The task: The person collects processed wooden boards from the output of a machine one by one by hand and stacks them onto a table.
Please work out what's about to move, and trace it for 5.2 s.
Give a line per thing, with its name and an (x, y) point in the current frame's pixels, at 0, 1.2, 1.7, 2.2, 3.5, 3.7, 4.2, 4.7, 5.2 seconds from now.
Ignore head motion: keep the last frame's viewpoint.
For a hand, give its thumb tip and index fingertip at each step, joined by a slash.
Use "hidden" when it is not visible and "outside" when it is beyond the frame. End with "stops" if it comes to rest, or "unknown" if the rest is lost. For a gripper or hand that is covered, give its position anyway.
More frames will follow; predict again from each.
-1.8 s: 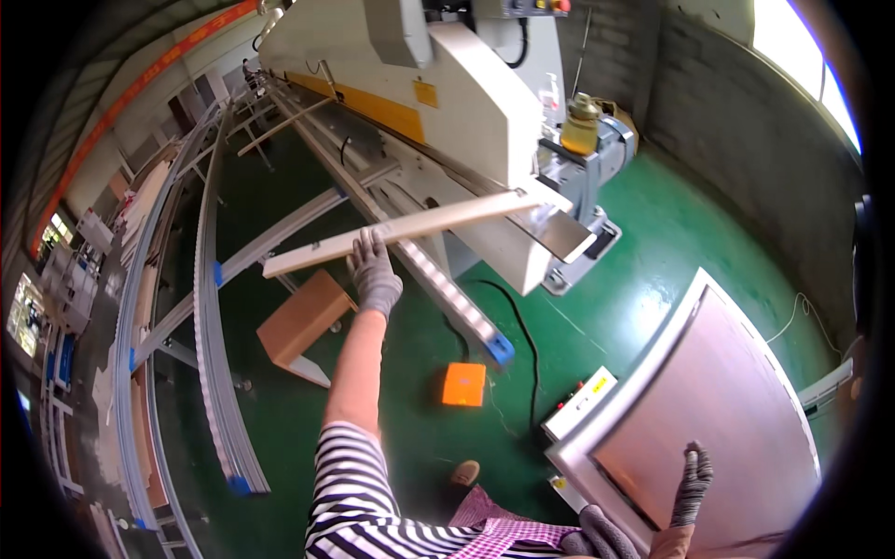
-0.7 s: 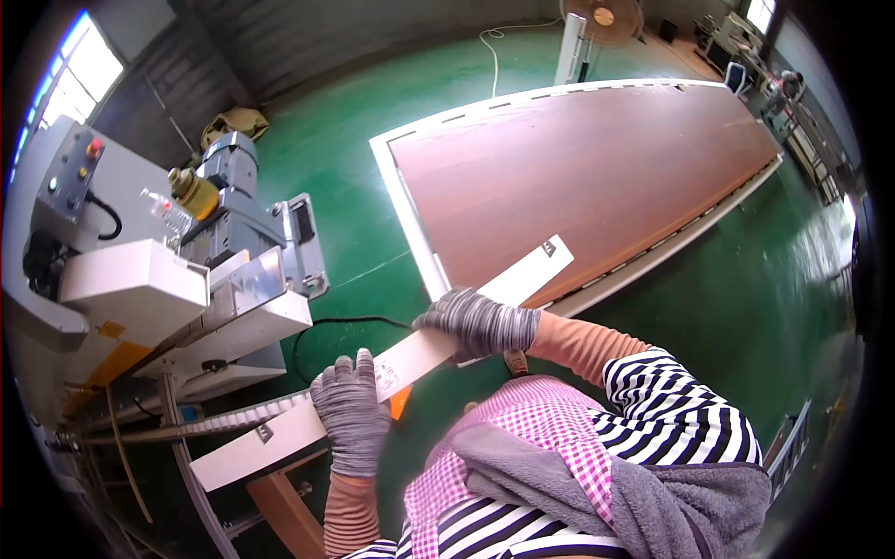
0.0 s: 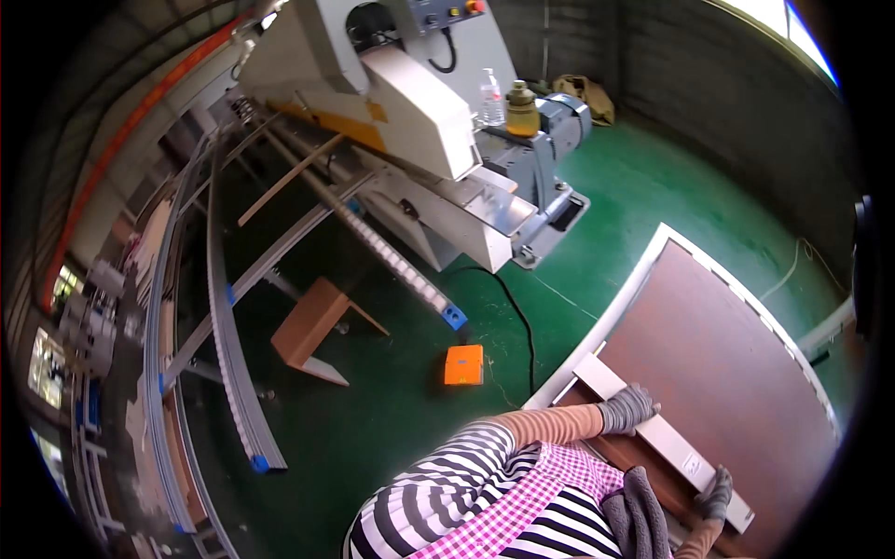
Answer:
long pale wooden board: (287, 177) (302, 208) (355, 211) (400, 280) (673, 441) (673, 437) (685, 440) stops
left hand: (629, 432)/(652, 404) (315, 237)/(292, 211) (320, 257)/(318, 246) (314, 341)/(305, 313) (638, 436)/(660, 403) (634, 438)/(669, 400) (441, 332)/(429, 302) (351, 295)/(325, 271) (324, 266)/(298, 241)
right hand: (699, 495)/(722, 467) (523, 360)/(534, 339) (508, 358)/(520, 348) (472, 366)/(484, 324) (696, 489)/(720, 465) (695, 494)/(727, 463) (631, 417)/(652, 393) (569, 373)/(582, 351) (556, 360)/(568, 337)

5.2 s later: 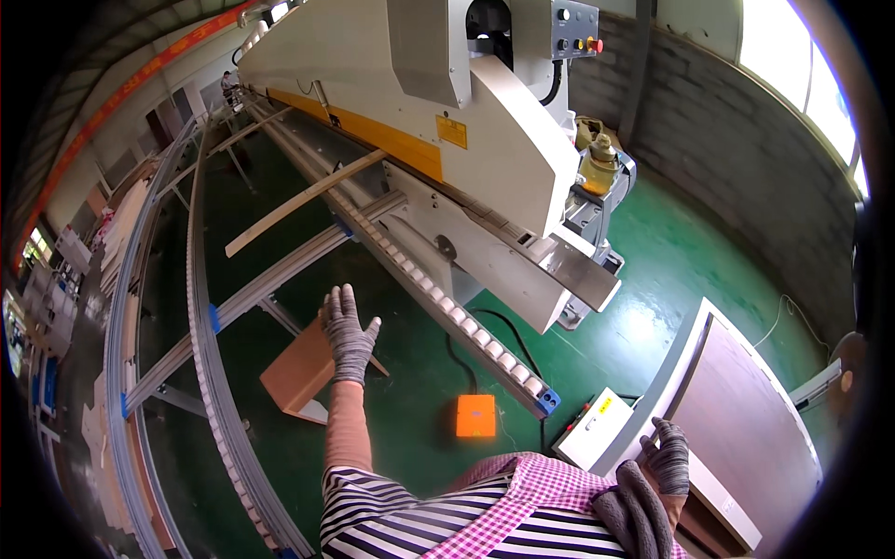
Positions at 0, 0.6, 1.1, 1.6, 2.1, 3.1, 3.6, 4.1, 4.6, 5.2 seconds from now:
long pale wooden board: (301, 198) (323, 223) (350, 245) (453, 315) (725, 487) (723, 498) (757, 413) (755, 394) (761, 400) (761, 400)
left hand: (375, 321)/(346, 284) (345, 278)/(319, 243) (341, 283)/(324, 256) (377, 419)/(354, 392) (625, 490)/(640, 468) (685, 480)/(701, 464) (735, 400)/(745, 385) (745, 407)/(754, 396) (513, 413)/(526, 390) (370, 439)/(335, 414)
right hand: (647, 442)/(659, 421) (640, 446)/(652, 426) (638, 473)/(649, 463) (644, 461)/(655, 442) (695, 502)/(725, 465) (716, 535)/(736, 505) (762, 460)/(776, 431) (775, 447)/(787, 420) (676, 469)/(696, 452) (664, 434)/(687, 424)

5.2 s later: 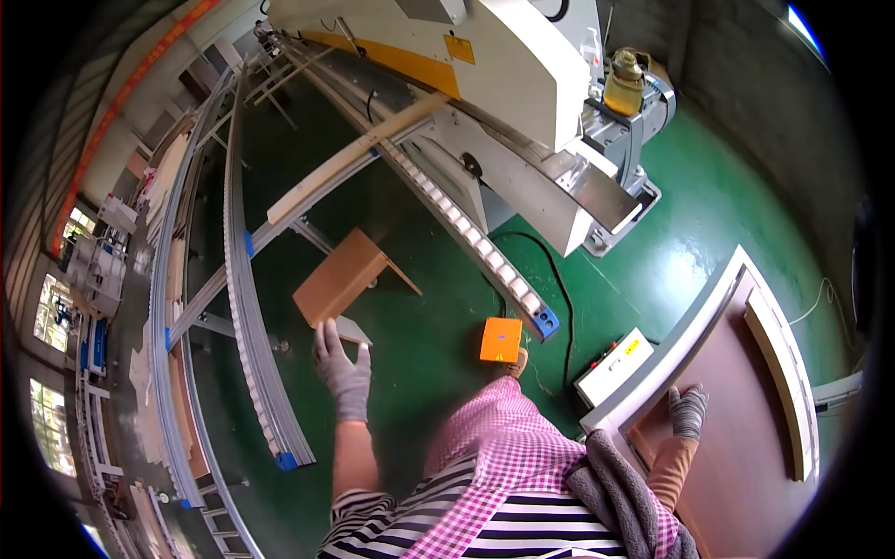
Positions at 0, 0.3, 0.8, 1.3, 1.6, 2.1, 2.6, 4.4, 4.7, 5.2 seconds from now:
long pale wooden board: (354, 151) (363, 161) (400, 191) (462, 225) (641, 365) (685, 422) (699, 438) (694, 451) stops
long pale wooden board: (291, 75) (291, 75) (291, 75) (291, 75) (291, 75) (291, 75) (291, 75) (291, 75) (368, 180) (401, 178)
left hand: (363, 345)/(330, 318) (364, 220)/(334, 182) (379, 227)/(370, 208) (361, 330)/(338, 301) (545, 359)/(547, 335) (669, 416)/(685, 402) (534, 405)/(538, 389) (423, 242)/(403, 203) (387, 202)/(373, 161) (388, 229)/(381, 210)
right hand: (674, 390)/(702, 384) (674, 390)/(699, 382) (664, 397)/(695, 392) (654, 396)/(674, 380) (619, 418)/(654, 380) (686, 453)/(705, 437) (702, 453)/(718, 435) (643, 427)/(664, 407) (653, 407)/(673, 386) (633, 405)/(652, 391)

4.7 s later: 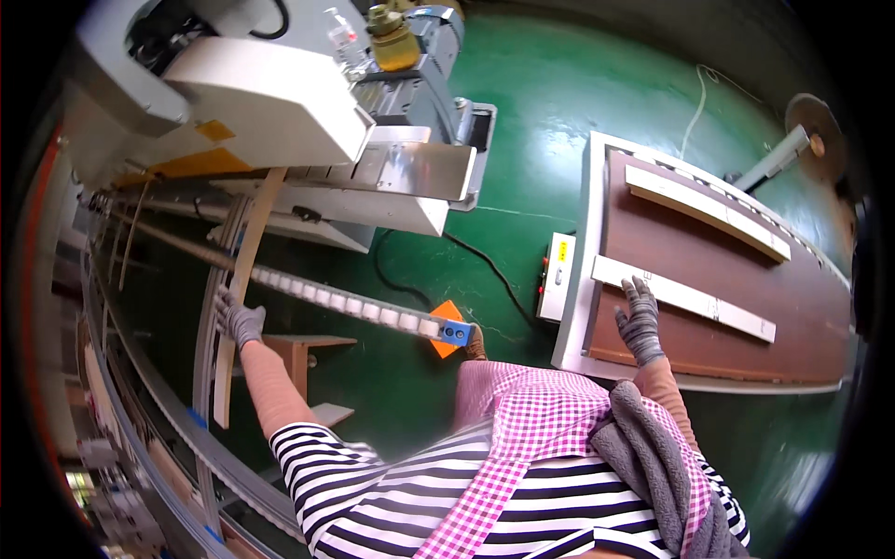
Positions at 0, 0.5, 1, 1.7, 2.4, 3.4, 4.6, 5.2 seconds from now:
long pale wooden board: (238, 291) (260, 269) (396, 267) (716, 312) (718, 252) (711, 232) stops
long pale printed wooden board: (131, 235) (131, 235) (131, 235) (131, 235) (131, 235) (131, 235) (293, 339) (705, 266)
left hand: (257, 312)/(219, 287) (277, 332)/(260, 319) (421, 421)/(385, 396) (651, 313)/(663, 286) (642, 260)/(643, 221) (621, 276)/(611, 252) (313, 407)/(293, 398) (625, 308)/(636, 258)
right hand: (620, 311)/(627, 281) (600, 325)/(609, 299) (617, 364)/(619, 346) (712, 339)/(716, 312) (726, 280)/(732, 256) (706, 303)/(699, 296) (574, 310)/(565, 304) (681, 272)/(669, 274)

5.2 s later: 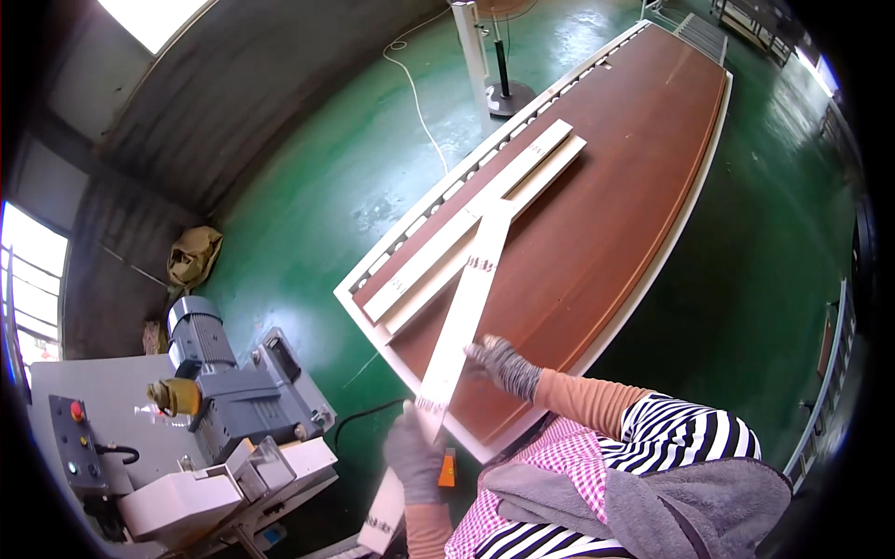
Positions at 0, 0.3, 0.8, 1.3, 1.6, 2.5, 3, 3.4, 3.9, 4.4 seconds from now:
long pale printed wooden board: (442, 375) (493, 256) (490, 232) (477, 234) stops
pale wooden board with blue sticker: outside outside outside outside outside outside outside outside outside (327, 547)
left hand: (444, 435)/(407, 405) (451, 338)/(429, 305) (439, 315)/(412, 300) (459, 457)/(434, 452) (381, 536)/(361, 536) outside outside outside outside outside
right hand: (464, 347)/(465, 347) (514, 239)/(514, 242) (514, 238)/(519, 236) (512, 235)/(501, 239) (481, 351)/(474, 355) outside (457, 512)/(446, 506) (526, 423)/(529, 418) (524, 424)/(527, 428) (470, 462)/(472, 456)

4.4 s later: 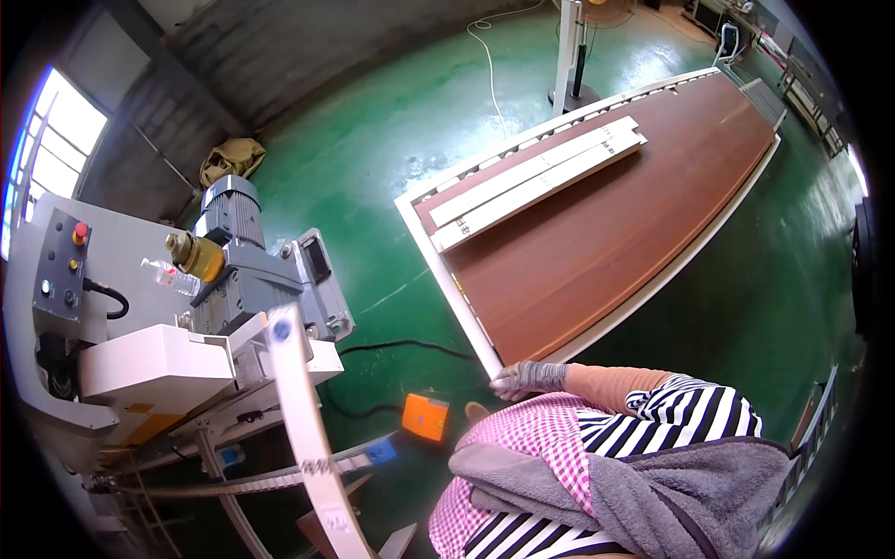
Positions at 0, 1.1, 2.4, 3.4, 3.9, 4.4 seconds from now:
pale wooden board with blue sticker: (316, 464) (553, 210) (537, 219) stops
long pale wooden board: (137, 527) (137, 527) (137, 527) (237, 500) (246, 470) (319, 425)
left hand: outside (498, 292)/(471, 268) (285, 528)/(260, 540) (247, 516)/(222, 522) (287, 525)/(270, 525) (362, 541)/(323, 539)
right hand: (497, 382)/(494, 384) (571, 267)/(566, 263) (485, 331)/(483, 326) (544, 357)/(547, 363) (522, 368)/(521, 372) (453, 403)/(443, 401)

